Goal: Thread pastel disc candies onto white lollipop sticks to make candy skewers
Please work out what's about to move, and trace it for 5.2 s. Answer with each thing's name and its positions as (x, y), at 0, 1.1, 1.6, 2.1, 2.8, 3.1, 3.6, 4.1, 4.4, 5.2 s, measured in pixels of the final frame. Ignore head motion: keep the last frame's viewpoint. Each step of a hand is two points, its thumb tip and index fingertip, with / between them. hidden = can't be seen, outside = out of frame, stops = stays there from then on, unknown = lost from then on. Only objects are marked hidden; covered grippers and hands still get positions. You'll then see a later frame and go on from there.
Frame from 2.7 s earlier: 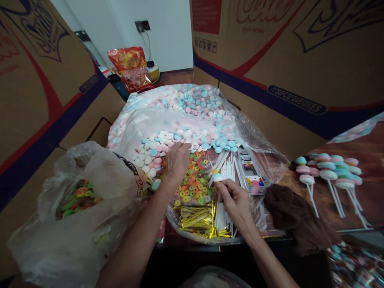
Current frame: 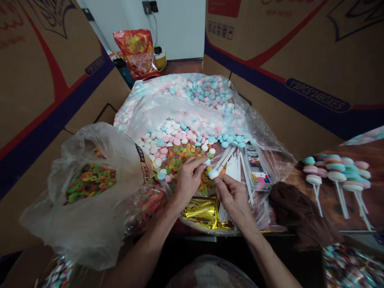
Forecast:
white lollipop stick with stacked candies: (214, 174) (229, 171) (230, 170) (225, 170) (219, 173) (219, 172) (221, 176) (227, 171) (228, 171) (232, 170)
blue disc candy: (207, 162) (227, 161) (227, 160) (221, 159) (213, 163) (213, 163) (218, 170) (223, 164) (226, 162) (230, 161)
yellow ring candy: hidden hidden hidden (216, 150) (210, 158) (211, 159) (216, 166) (221, 158) (224, 157) (228, 156)
left hand: (205, 164)/(210, 158) (211, 154)/(216, 154) (215, 152)/(219, 154) (217, 148)/(218, 150) (211, 152)/(213, 151) (213, 155)/(209, 156) (219, 166)/(209, 163) (204, 149)/(205, 148) (210, 148)/(216, 143) (211, 152)/(217, 155)
right hand: (215, 178)/(218, 191) (228, 175)/(229, 186) (231, 177)/(226, 176) (229, 179)/(223, 178) (224, 182)/(218, 180) (223, 180)/(219, 183) (224, 182)/(221, 189) (228, 177)/(226, 186) (230, 177)/(227, 185) (233, 176)/(229, 182)

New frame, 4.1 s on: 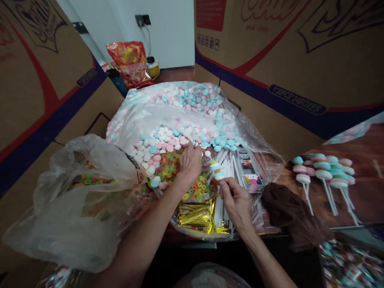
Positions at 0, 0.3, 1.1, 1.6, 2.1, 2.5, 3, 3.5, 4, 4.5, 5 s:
white lollipop stick with stacked candies: (220, 175) (221, 175) (224, 174) (226, 177) (224, 181) (223, 181) (218, 181) (216, 179) (220, 175) (246, 181) (319, 175)
blue disc candy: (216, 168) (218, 167) (222, 165) (223, 168) (220, 172) (219, 172) (213, 172) (212, 171) (216, 168) (241, 171) (317, 167)
yellow ring candy: (214, 162) (216, 161) (220, 160) (221, 162) (217, 166) (217, 167) (211, 167) (210, 167) (214, 166) (238, 168) hidden
white disc candy: (208, 153) (208, 153) (208, 153) (209, 159) (210, 166) (206, 159) (206, 159) (207, 161) (213, 164) (236, 163) (309, 158)
left hand: (198, 154)/(199, 153) (202, 153)/(209, 148) (204, 157)/(210, 160) (209, 163)/(214, 160) (206, 168)/(213, 164) (210, 161)/(210, 158) (206, 156)/(209, 152) (207, 160)/(210, 155) (211, 164)/(213, 158) (213, 160)/(215, 157) (199, 152)/(205, 152)
right hand: (221, 181)/(219, 190) (223, 181)/(220, 189) (226, 180)/(223, 186) (228, 184)/(226, 191) (226, 187)/(224, 194) (225, 188)/(224, 196) (221, 187)/(219, 194) (219, 185)/(220, 196) (221, 179)/(222, 190) (248, 188)/(245, 194) (319, 180)/(312, 190)

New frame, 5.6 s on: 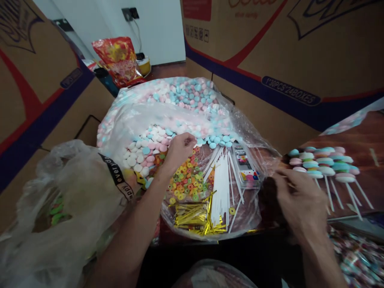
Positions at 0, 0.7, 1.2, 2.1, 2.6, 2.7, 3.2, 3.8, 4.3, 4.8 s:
left hand: (195, 141)/(197, 143) (197, 148)/(199, 149) (184, 150)/(186, 151) (191, 156)/(193, 157) (180, 157)/(177, 160) (181, 171)/(178, 168) (186, 184)/(187, 186) (179, 181)/(187, 185) (173, 191)/(175, 191) (164, 190)/(167, 192)
right hand: (277, 174)/(272, 170) (225, 175)/(221, 173) (220, 171)/(218, 172) (201, 160)/(197, 159) (198, 159)/(194, 160) (199, 159)/(196, 160) (192, 174)/(189, 179) (196, 163)/(195, 164) (176, 162)/(173, 163) (166, 194)/(165, 196)

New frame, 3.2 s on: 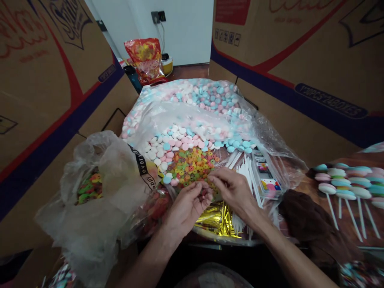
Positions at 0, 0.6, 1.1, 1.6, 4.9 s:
left hand: (205, 183)/(205, 184) (199, 179)/(206, 184) (193, 188)/(194, 187) (184, 185)/(186, 187) (140, 224)/(142, 206)
right hand: (211, 174)/(207, 178) (214, 164)/(213, 165) (193, 160)/(190, 161) (184, 190)/(183, 192) (204, 183)/(198, 179)

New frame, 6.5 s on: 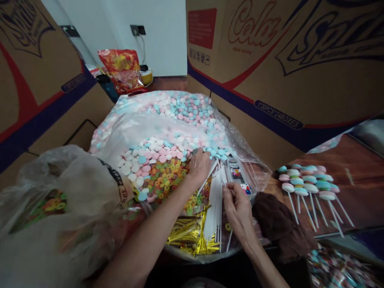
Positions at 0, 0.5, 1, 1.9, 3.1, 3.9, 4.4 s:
white lollipop stick: (224, 178) (228, 177) (225, 181) (204, 188) (211, 194) stops
blue disc candy: hidden (214, 153) (209, 170) (195, 172) (209, 190) (207, 190) (207, 188)
left hand: (208, 159)/(210, 159) (216, 160)/(220, 160) (213, 171)/(213, 172) (198, 173)/(196, 166) (188, 176)/(194, 175) (189, 173)/(194, 174) (195, 166)/(196, 170)
right hand: (224, 187)/(223, 189) (229, 185)/(225, 183) (227, 188)/(224, 185) (211, 198)/(208, 203) (212, 198)/(208, 202) (211, 199)/(207, 204) (212, 198)/(206, 199)

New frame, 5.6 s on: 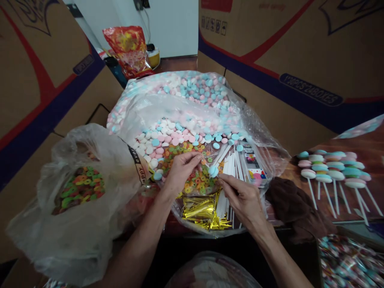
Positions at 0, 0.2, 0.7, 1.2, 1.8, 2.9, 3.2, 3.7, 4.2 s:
white lollipop stick: (217, 176) (216, 175) (215, 175) (231, 173) (224, 175) (222, 175) (221, 177) (219, 174) (218, 172)
blue disc candy: (214, 171) (213, 170) (212, 171) (230, 168) (222, 170) (220, 170) (219, 172) (217, 169) (216, 167)
orange ring candy: (203, 161) (204, 159) (209, 164) (227, 162) (220, 165) (216, 165) (215, 166) (213, 165) hidden
white disc candy: hidden hidden hidden hidden hidden (209, 150) (207, 151) (209, 156) (213, 162)
left hand: (204, 157)/(206, 158) (205, 157)/(207, 158) (209, 161)/(209, 161) (209, 141)/(214, 139) (205, 137)/(210, 135) (212, 153)/(212, 146) (210, 155)/(210, 145) (208, 158)/(212, 150) (207, 166)/(217, 156)
right hand: (221, 181)/(214, 176) (221, 180)/(214, 176) (219, 179)/(214, 181) (231, 173)/(229, 183) (226, 177)/(223, 184) (222, 176)/(220, 183) (222, 177)/(219, 183) (219, 175)/(219, 184) (218, 171)/(219, 181)

